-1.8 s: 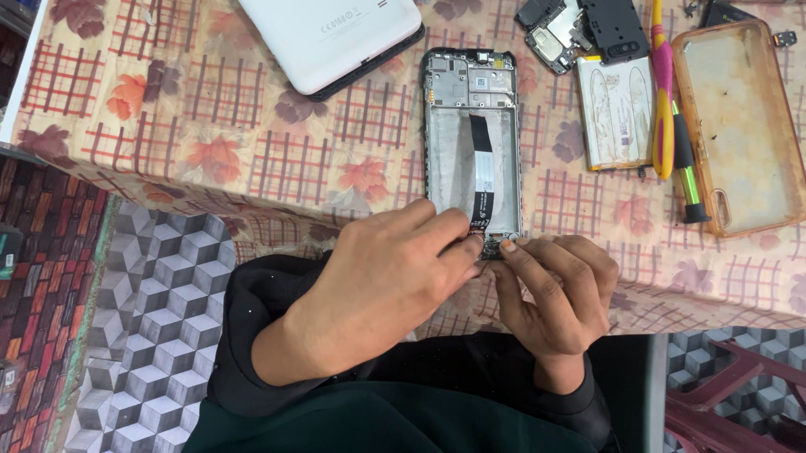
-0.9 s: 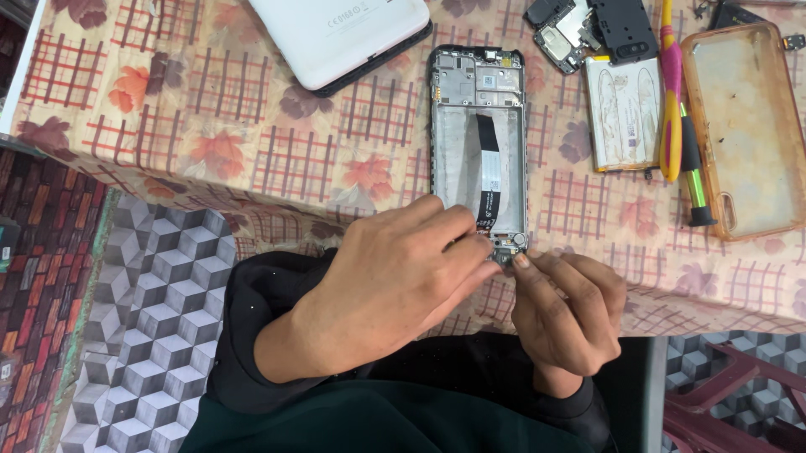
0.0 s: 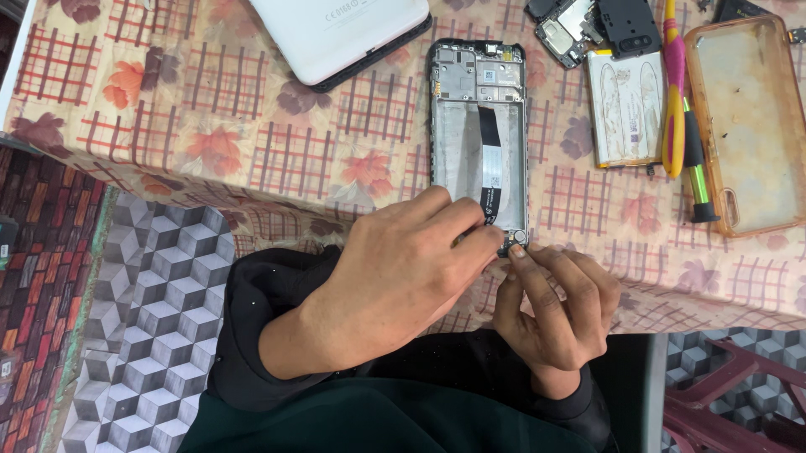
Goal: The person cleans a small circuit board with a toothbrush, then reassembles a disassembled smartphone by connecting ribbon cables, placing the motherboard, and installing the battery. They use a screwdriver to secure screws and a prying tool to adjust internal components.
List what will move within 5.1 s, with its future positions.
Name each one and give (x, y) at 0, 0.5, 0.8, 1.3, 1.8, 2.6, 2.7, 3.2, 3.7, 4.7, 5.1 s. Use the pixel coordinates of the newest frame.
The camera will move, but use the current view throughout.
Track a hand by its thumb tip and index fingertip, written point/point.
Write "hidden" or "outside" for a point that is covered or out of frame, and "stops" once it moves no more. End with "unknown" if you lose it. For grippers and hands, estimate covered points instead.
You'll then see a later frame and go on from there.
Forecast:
left hand: (473, 263)/(484, 242) (477, 265)/(491, 245) (478, 264)/(489, 241) (471, 266)/(477, 245) (468, 271)/(467, 268) (469, 266)/(485, 244) (472, 263)/(487, 239) (462, 270)/(473, 251) (461, 271)/(464, 266) (474, 264)/(463, 260) (468, 248)/(467, 247)
right hand: (526, 257)/(517, 254) (537, 265)/(526, 248) (521, 262)/(518, 248) (515, 254)/(519, 245) (524, 256)/(516, 240) (539, 267)/(518, 244) (536, 267)/(517, 244) (549, 264)/(536, 239) (538, 267)/(507, 241) (515, 249)/(510, 248) (491, 258)/(513, 236)

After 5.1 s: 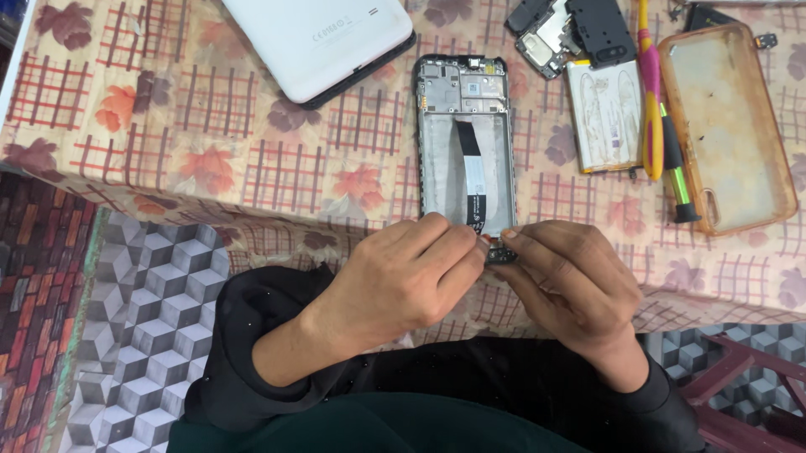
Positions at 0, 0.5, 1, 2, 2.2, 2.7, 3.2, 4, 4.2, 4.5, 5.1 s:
left hand: (468, 251)/(467, 250) (463, 258)/(465, 255) (463, 258)/(458, 260) (476, 265)/(469, 247) (475, 256)/(473, 243) (475, 268)/(461, 251) (471, 272)/(462, 257) (468, 273)/(462, 256) (462, 269)/(458, 256) (461, 272)/(457, 256) (459, 261)/(450, 256)
right hand: (492, 260)/(513, 237) (496, 258)/(507, 245) (500, 273)/(504, 238) (515, 259)/(510, 247) (509, 268)/(510, 244) (517, 259)/(504, 238) (503, 266)/(495, 238) (514, 265)/(496, 237) (519, 266)/(498, 243) (522, 276)/(502, 252) (507, 272)/(497, 253)

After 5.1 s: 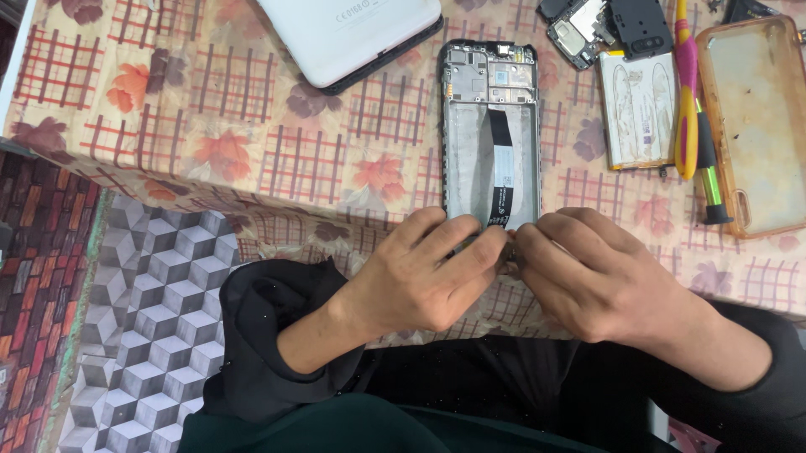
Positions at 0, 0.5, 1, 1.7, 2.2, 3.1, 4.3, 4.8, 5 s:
left hand: (491, 259)/(481, 253) (503, 272)/(495, 244) (491, 265)/(491, 249) (491, 263)/(485, 251) (487, 266)/(487, 252) (486, 285)/(498, 246) (493, 264)/(487, 247) (501, 270)/(497, 254) (505, 270)/(500, 256)
right hand: (540, 271)/(531, 252) (521, 261)/(531, 229) (518, 260)/(533, 242) (524, 255)/(530, 244) (515, 262)/(538, 245) (522, 271)/(529, 231) (533, 247)/(523, 220) (531, 249)/(530, 227) (531, 248)/(532, 226)

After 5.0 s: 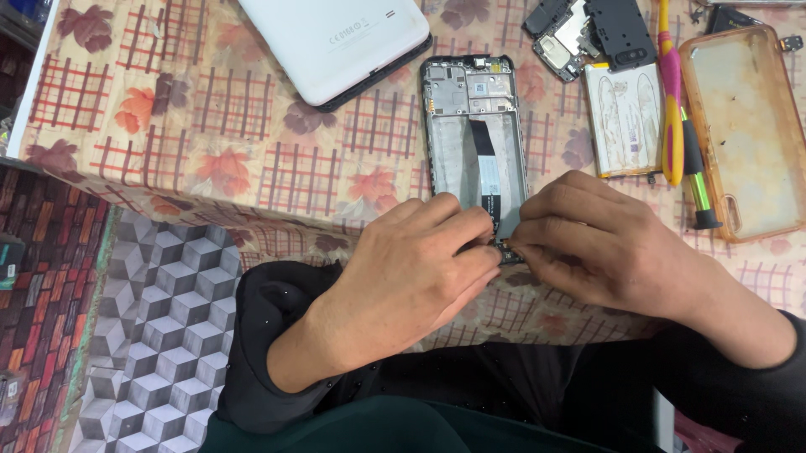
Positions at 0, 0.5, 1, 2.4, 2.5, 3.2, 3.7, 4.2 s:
open smartphone frame with ribbon cable: (476, 161) (476, 159) (475, 162) (470, 177) stops
black motherboard cover with camera cutout: (622, 30) (622, 30) (622, 30) (622, 30) (622, 30) (622, 30) (622, 30) (607, 42)
left hand: (493, 279)/(488, 265) (490, 275)/(477, 268) (483, 283)/(472, 268) (472, 296)/(470, 271) (470, 279)/(467, 252) (471, 240)/(447, 228) (466, 231)/(453, 200) (437, 212)/(427, 183)
right hand: (520, 256)/(520, 235) (539, 262)/(525, 236) (540, 279)/(534, 253) (570, 255)/(579, 231) (602, 234)/(610, 217) (609, 215)/(619, 142) (588, 164)/(640, 81) (607, 75)/(639, 22)

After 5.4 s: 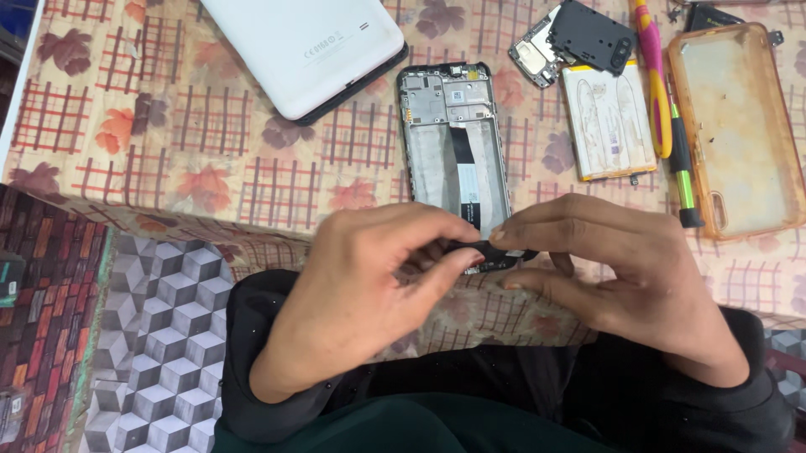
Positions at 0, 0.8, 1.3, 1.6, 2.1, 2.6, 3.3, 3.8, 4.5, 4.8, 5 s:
green and black screwdriver: (681, 170) (681, 170) (681, 170) (681, 170) (681, 170) (677, 179) (777, 318) (673, 209) (752, 228) (740, 254) (771, 223)
small black speaker cover: (481, 254) (473, 259) (466, 263) (463, 263) (466, 261) (468, 259) stops
yellowed clear phone case: (738, 131) (738, 131) (738, 131) (738, 131) (738, 131) (738, 131) (738, 131) (738, 131) (674, 176) (651, 187) (651, 187)
left hand: (473, 261)/(466, 242) (459, 274)/(448, 262) (437, 288)/(444, 263) (435, 288)/(435, 276) (469, 297)/(467, 286) (475, 295)/(476, 263) (463, 266)/(471, 266) stops
right hand: (517, 285)/(506, 240) (511, 284)/(504, 257) (507, 278)/(497, 256) (513, 281)/(491, 258) (520, 278)/(502, 271) (662, 226)/(684, 217) (770, 312)/(788, 309) (673, 211)/(709, 208) (800, 255)/(796, 239) outside/(793, 266) outside

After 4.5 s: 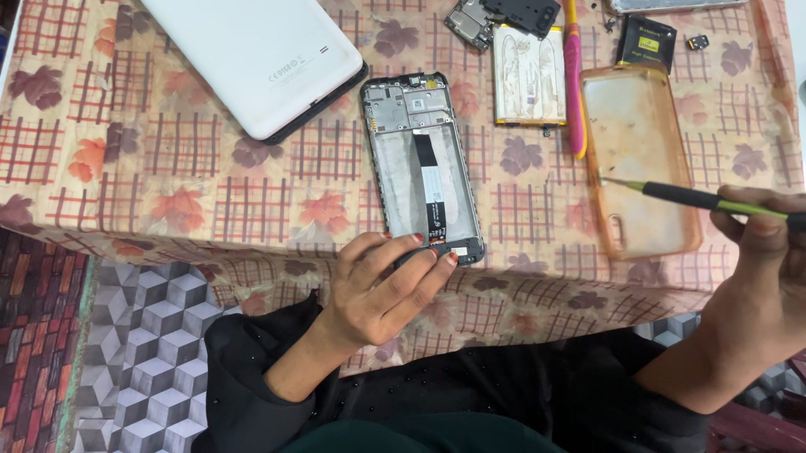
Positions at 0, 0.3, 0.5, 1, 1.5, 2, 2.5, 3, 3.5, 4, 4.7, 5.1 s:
green and black screwdriver: (712, 203) (703, 228) (728, 196) (694, 205) (702, 209) (685, 214) (689, 211) (587, 307) (548, 295) (523, 265) (487, 217) (497, 209)
yellowed clear phone case: (640, 162) (614, 171) stops
left hand: (442, 270)/(452, 262) (442, 270)/(452, 262) (443, 269)/(450, 261) (445, 268)/(451, 260) (442, 269)/(449, 261) (440, 268)/(448, 262) (440, 270)/(443, 262) (431, 272)/(431, 264) (431, 269)/(428, 265) (429, 272)/(429, 267) (430, 276)/(425, 270) (430, 278)/(425, 273)
right hand: (761, 226)/(756, 212) (770, 250)/(757, 238) (787, 241)/(769, 222) (729, 238)/(736, 220) (751, 247)/(743, 227) (729, 247)/(729, 232) (733, 255)/(723, 238) (622, 315)/(657, 301) (585, 313)/(617, 293) (543, 240)/(592, 207) (462, 234)/(552, 181) (472, 248)/(543, 172)

